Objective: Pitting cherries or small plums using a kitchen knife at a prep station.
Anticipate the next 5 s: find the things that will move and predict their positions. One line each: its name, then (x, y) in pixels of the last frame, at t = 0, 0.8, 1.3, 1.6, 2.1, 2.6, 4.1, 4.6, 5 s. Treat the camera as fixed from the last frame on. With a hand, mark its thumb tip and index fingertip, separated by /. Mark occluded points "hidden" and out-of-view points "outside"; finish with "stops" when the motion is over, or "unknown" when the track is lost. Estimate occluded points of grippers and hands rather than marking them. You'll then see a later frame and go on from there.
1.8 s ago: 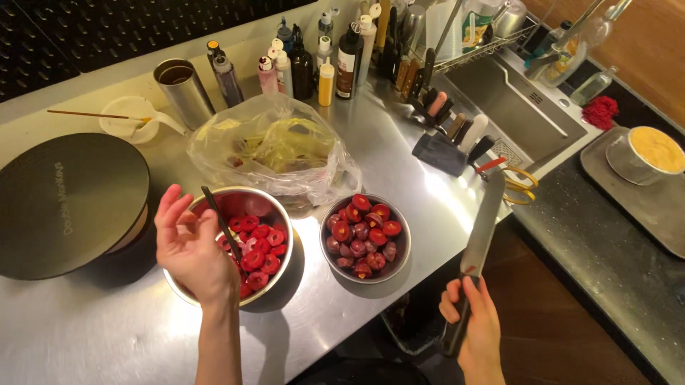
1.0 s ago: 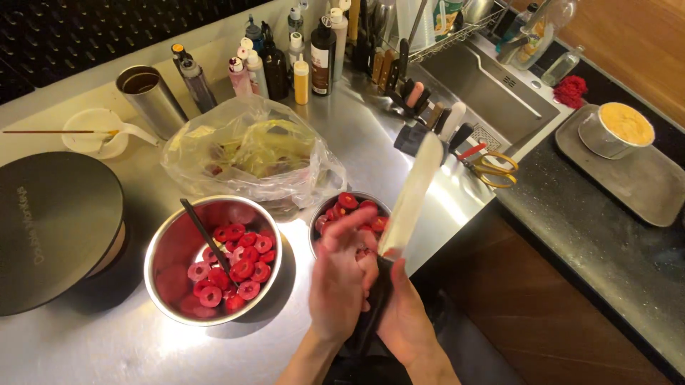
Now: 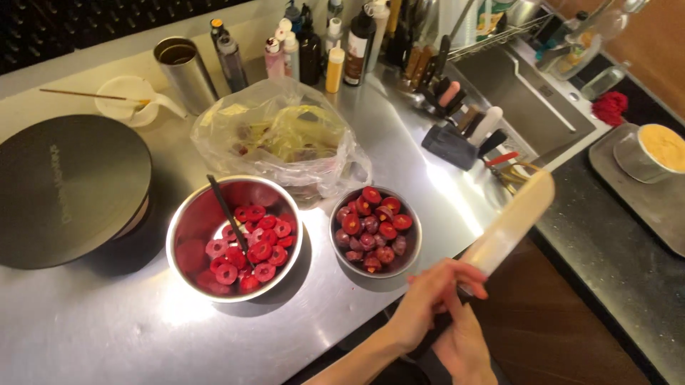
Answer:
large kitchen knife with black handle: (477, 261) (439, 233) (470, 228) (461, 233) (460, 236) (450, 241) (434, 226) (442, 226) (442, 229)
left hand: (444, 266)/(476, 270) (364, 238)/(367, 231) (372, 249)/(371, 234) (359, 260)/(354, 237) (372, 243)/(363, 236) (378, 239)/(364, 230) (366, 214)/(364, 210) (385, 236)/(376, 226) (383, 233)/(369, 225)
right hand: (452, 284)/(426, 269) (434, 264)/(433, 251) (469, 264)/(458, 249) (462, 266)/(450, 251) (455, 267)/(446, 254) (449, 269)/(438, 255) (433, 261)/(430, 247) (437, 259)/(434, 244) (441, 263)/(438, 247)

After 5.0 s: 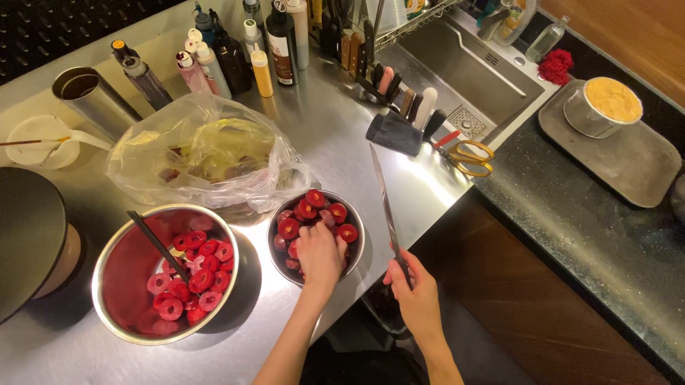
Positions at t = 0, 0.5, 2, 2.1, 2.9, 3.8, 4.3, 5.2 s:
large kitchen knife with black handle: (391, 228) (403, 243) (568, 324) (558, 321) (564, 340) (586, 322) (553, 329) (556, 332)
red plum half: hidden hidden (574, 308) (582, 314) (594, 317) (632, 317) (605, 323) (586, 300)
left hand: (340, 237)/(325, 231) (329, 233)/(316, 230) (576, 327)/(571, 292) (586, 332)/(583, 301) (605, 343)/(587, 300) (655, 373)/(614, 293) (612, 362)/(598, 304) (596, 330)/(582, 284)
right hand: (392, 265)/(390, 247) (406, 273)/(403, 254) (647, 375)/(597, 303) (639, 367)/(593, 307) (649, 380)/(609, 307) (660, 369)/(624, 309) (633, 373)/(600, 314) (612, 355)/(621, 292)

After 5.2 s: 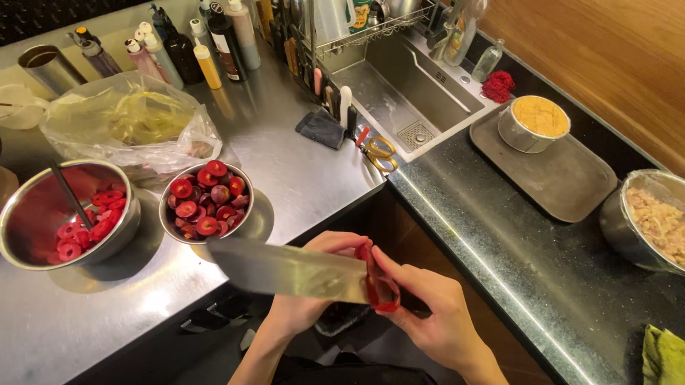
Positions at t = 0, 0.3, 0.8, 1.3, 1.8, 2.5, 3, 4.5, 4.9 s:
large kitchen knife with black handle: (321, 276) (320, 286) (330, 273) (313, 299) (322, 285) (316, 285) (324, 279) (326, 279) (319, 287)
red plum half: (361, 253) (364, 262) (369, 265) (363, 266) (366, 270) (358, 261) (359, 262) (369, 266) (366, 265)
left hand: (361, 281)/(363, 240) (355, 286)/(363, 250) (357, 291)/(366, 256) (360, 295)/(363, 250) (364, 309)/(358, 261) (354, 286)/(358, 249) (359, 297)/(355, 250) (364, 297)/(359, 252) (350, 290)/(365, 252)
right hand: (376, 308)/(383, 245) (381, 320)/(378, 263) (391, 316)/(383, 267) (380, 327)/(385, 265) (386, 336)/(385, 275) (375, 324)/(378, 263) (382, 324)/(384, 263) (381, 326)/(384, 264) (380, 329)/(383, 269)

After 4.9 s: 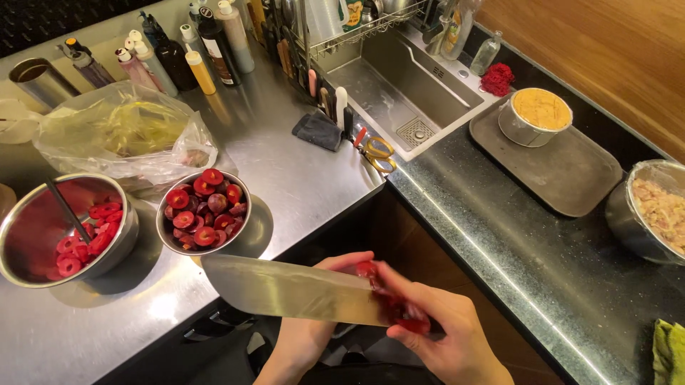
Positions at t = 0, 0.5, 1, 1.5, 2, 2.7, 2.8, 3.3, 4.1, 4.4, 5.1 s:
large kitchen knife with black handle: (319, 295) (318, 278) (329, 267) (380, 241) (376, 269) (329, 231) (322, 228) (313, 228) (333, 229) (332, 234) (285, 221)
red plum half: (366, 271) (362, 265) (360, 270) (312, 263) (80, 246) hidden hidden hidden hidden hidden hidden
left hand: (350, 297)/(364, 256) (362, 293)/(357, 260) (357, 298)/(350, 272) (312, 275)/(306, 250) (82, 256)/(67, 241) (198, 210)/(207, 199) (226, 209)/(234, 204) (229, 223)/(224, 212) (236, 199)/(234, 192) (235, 193)/(235, 181) (230, 239)/(225, 219)
right hand: (383, 336)/(383, 273) (374, 324)/(380, 268) (381, 327)/(373, 267) (385, 280)/(372, 255) (366, 274)/(385, 268) (313, 251)/(344, 236) (306, 249)/(337, 234) (297, 251)/(326, 235) (318, 255)/(345, 238) (317, 259)/(344, 241) (279, 249)/(288, 232)

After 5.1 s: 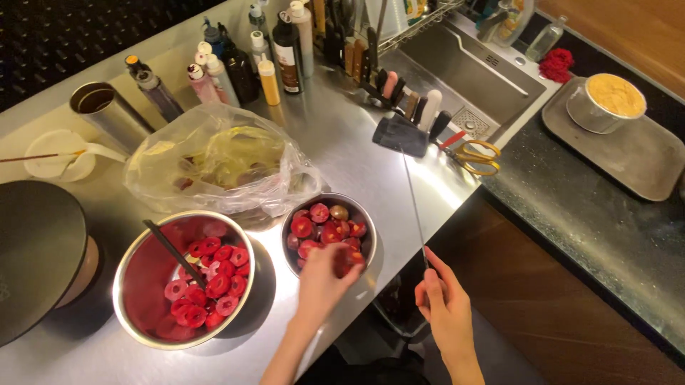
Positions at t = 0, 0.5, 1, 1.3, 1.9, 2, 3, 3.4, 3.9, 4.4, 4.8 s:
large kitchen knife with black handle: (422, 244) (418, 245) (406, 244) (401, 242) (415, 245) (415, 246) (402, 246) (404, 247) (406, 251) (413, 246) (387, 250)
left hand: (359, 267)/(346, 246) (313, 236)/(299, 210) (325, 234)/(318, 223) (291, 249)/(292, 233) (327, 229)/(312, 223) (321, 231)/(302, 222) (346, 218)/(336, 206) (289, 250)/(287, 231) (314, 263)/(315, 234) (313, 264)/(310, 232) (352, 233)/(352, 222)
right hand: (427, 275)/(422, 254) (426, 281)/(422, 262) (413, 277)/(410, 258) (410, 275)/(407, 255) (421, 277)/(418, 258) (423, 276)/(418, 258) (410, 279)/(404, 260) (413, 280)/(407, 263) (413, 283)/(408, 264) (418, 283)/(414, 262) (408, 295)/(408, 258)

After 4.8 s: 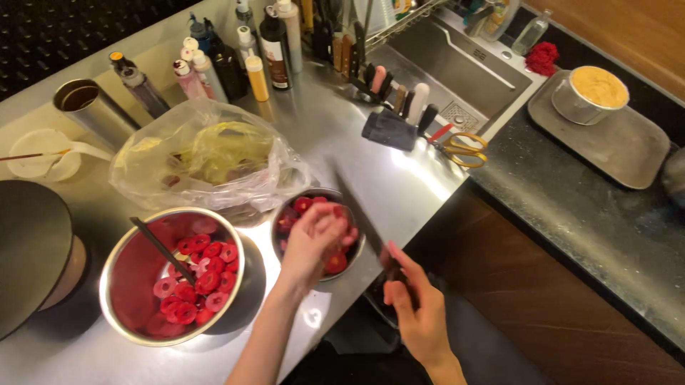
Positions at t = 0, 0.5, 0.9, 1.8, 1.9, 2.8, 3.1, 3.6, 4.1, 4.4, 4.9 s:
large kitchen knife with black handle: (375, 237) (437, 260) (516, 284) (527, 284) (539, 302) (528, 300) (533, 326) (537, 320) (518, 330) (532, 328) (542, 351)
red plum half: (340, 215) (447, 245) (506, 268) (572, 286) (562, 284) (606, 306) (565, 297) (585, 305) (575, 300) (581, 303) (581, 307)
left hand: (341, 222)/(341, 212) (443, 257)/(439, 250) (509, 279)/(499, 258) (579, 316)/(562, 272) (574, 315)/(546, 271) (617, 345)/(599, 307) (576, 336)/(557, 288) (586, 338)/(570, 293) (589, 336)/(568, 289) (598, 349)/(570, 290) (588, 334)/(571, 294)
right hand: (396, 281)/(396, 245) (474, 295)/(482, 252) (571, 326)/(560, 268) (605, 328)/(558, 283) (611, 334)/(579, 280) (617, 335)/(567, 293) (612, 355)/(580, 293) (618, 359)/(577, 295) (593, 352)/(567, 295) (617, 357)/(579, 295) (620, 367)/(596, 296)

